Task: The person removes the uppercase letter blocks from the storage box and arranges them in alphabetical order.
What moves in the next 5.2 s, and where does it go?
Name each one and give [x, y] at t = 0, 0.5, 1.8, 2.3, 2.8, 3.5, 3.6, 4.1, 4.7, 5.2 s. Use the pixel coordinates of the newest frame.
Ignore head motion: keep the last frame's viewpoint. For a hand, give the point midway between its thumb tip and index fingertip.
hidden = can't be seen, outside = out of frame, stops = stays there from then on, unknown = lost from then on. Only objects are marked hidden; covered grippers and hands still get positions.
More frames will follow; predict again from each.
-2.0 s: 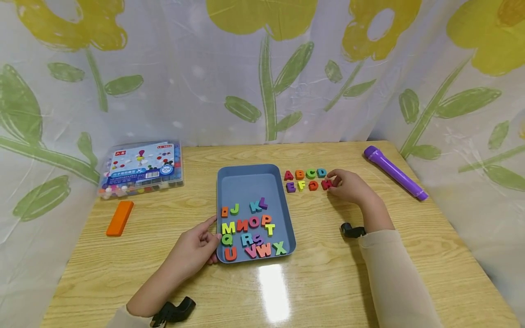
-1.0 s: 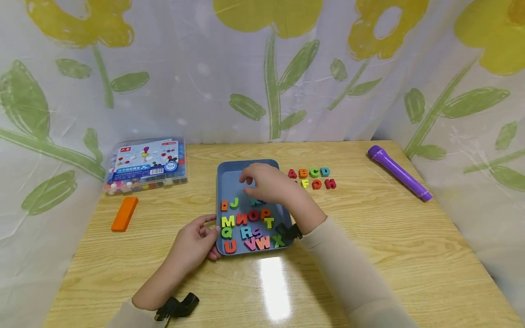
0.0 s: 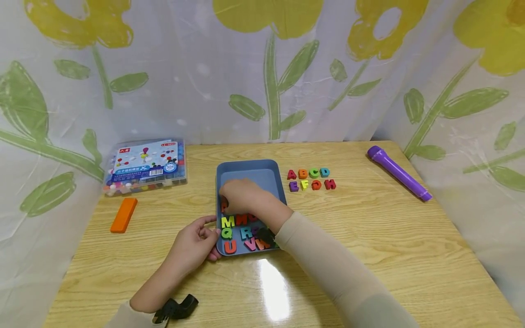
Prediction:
orange letter I block: [224, 204] [243, 184] [298, 196] stops
green letter J block: [236, 204] [236, 204] [236, 204] [236, 204] [236, 204] [232, 200] [233, 201] [233, 201] [246, 190] [303, 187]
right hand: [221, 208] [238, 188] [292, 199] [289, 193] [238, 191] [230, 204] [229, 203] [228, 201] [243, 191] [300, 189]

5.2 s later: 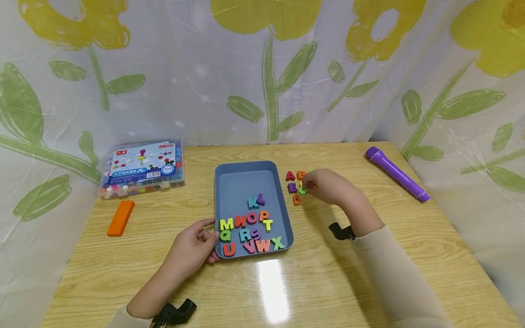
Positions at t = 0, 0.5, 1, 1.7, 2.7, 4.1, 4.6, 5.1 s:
green letter J block: [302, 189] [306, 201] [306, 198] [307, 197] hidden [307, 199] stops
light blue letter K block: [253, 203] [253, 203] [253, 203] [253, 203] [253, 203] [305, 176] [319, 197] [319, 199]
right hand: [299, 190] [302, 197] [299, 202] [297, 198] [249, 196] [298, 180] [313, 196] [313, 198]

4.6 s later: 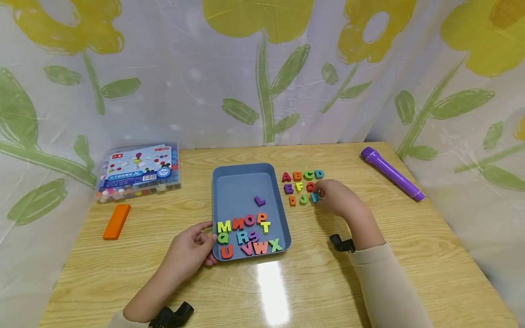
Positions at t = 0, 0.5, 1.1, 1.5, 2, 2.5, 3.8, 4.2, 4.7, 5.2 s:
purple letter L block: [259, 200] [259, 200] [259, 200] [259, 200] [257, 200] [259, 198] [331, 196] stops
right hand: [309, 197] [309, 199] [290, 187] [258, 195] [255, 202] [258, 200] [326, 199] [327, 202] [328, 200] [256, 196]

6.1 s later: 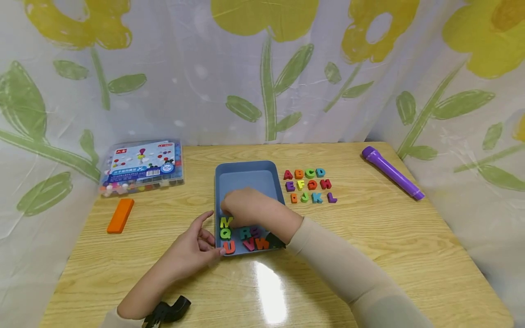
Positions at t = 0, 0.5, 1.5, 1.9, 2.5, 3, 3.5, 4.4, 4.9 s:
yellow letter M block: [226, 222] [227, 218] [290, 184] [299, 208] stops
right hand: [226, 221] [226, 219] [285, 189] [293, 210] [293, 213] [290, 199] [263, 183] [236, 209] [237, 215]

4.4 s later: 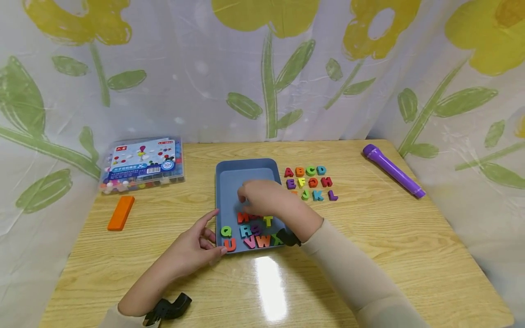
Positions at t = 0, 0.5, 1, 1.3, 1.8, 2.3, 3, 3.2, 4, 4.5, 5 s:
red-orange letter N block: [243, 217] [242, 217] [242, 217] [241, 212] [243, 193] [301, 186] [312, 208] stops
right hand: [237, 207] [238, 213] [237, 214] [239, 214] [244, 196] [296, 188] [307, 211] [307, 212] [292, 195] [249, 204] [247, 209]

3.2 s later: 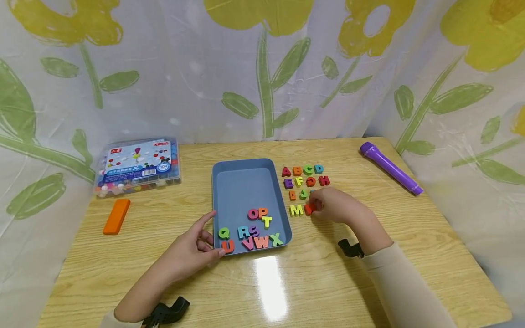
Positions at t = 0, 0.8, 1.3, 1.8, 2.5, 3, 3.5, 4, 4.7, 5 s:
dark red letter O block: [253, 214] [253, 214] [253, 214] [252, 215] [251, 213] [257, 195] [307, 190] [326, 205] stops
right hand: [305, 212] [290, 194] [246, 204] [244, 209] [246, 214] [254, 199] [298, 196] [317, 208] [316, 208] [316, 195]

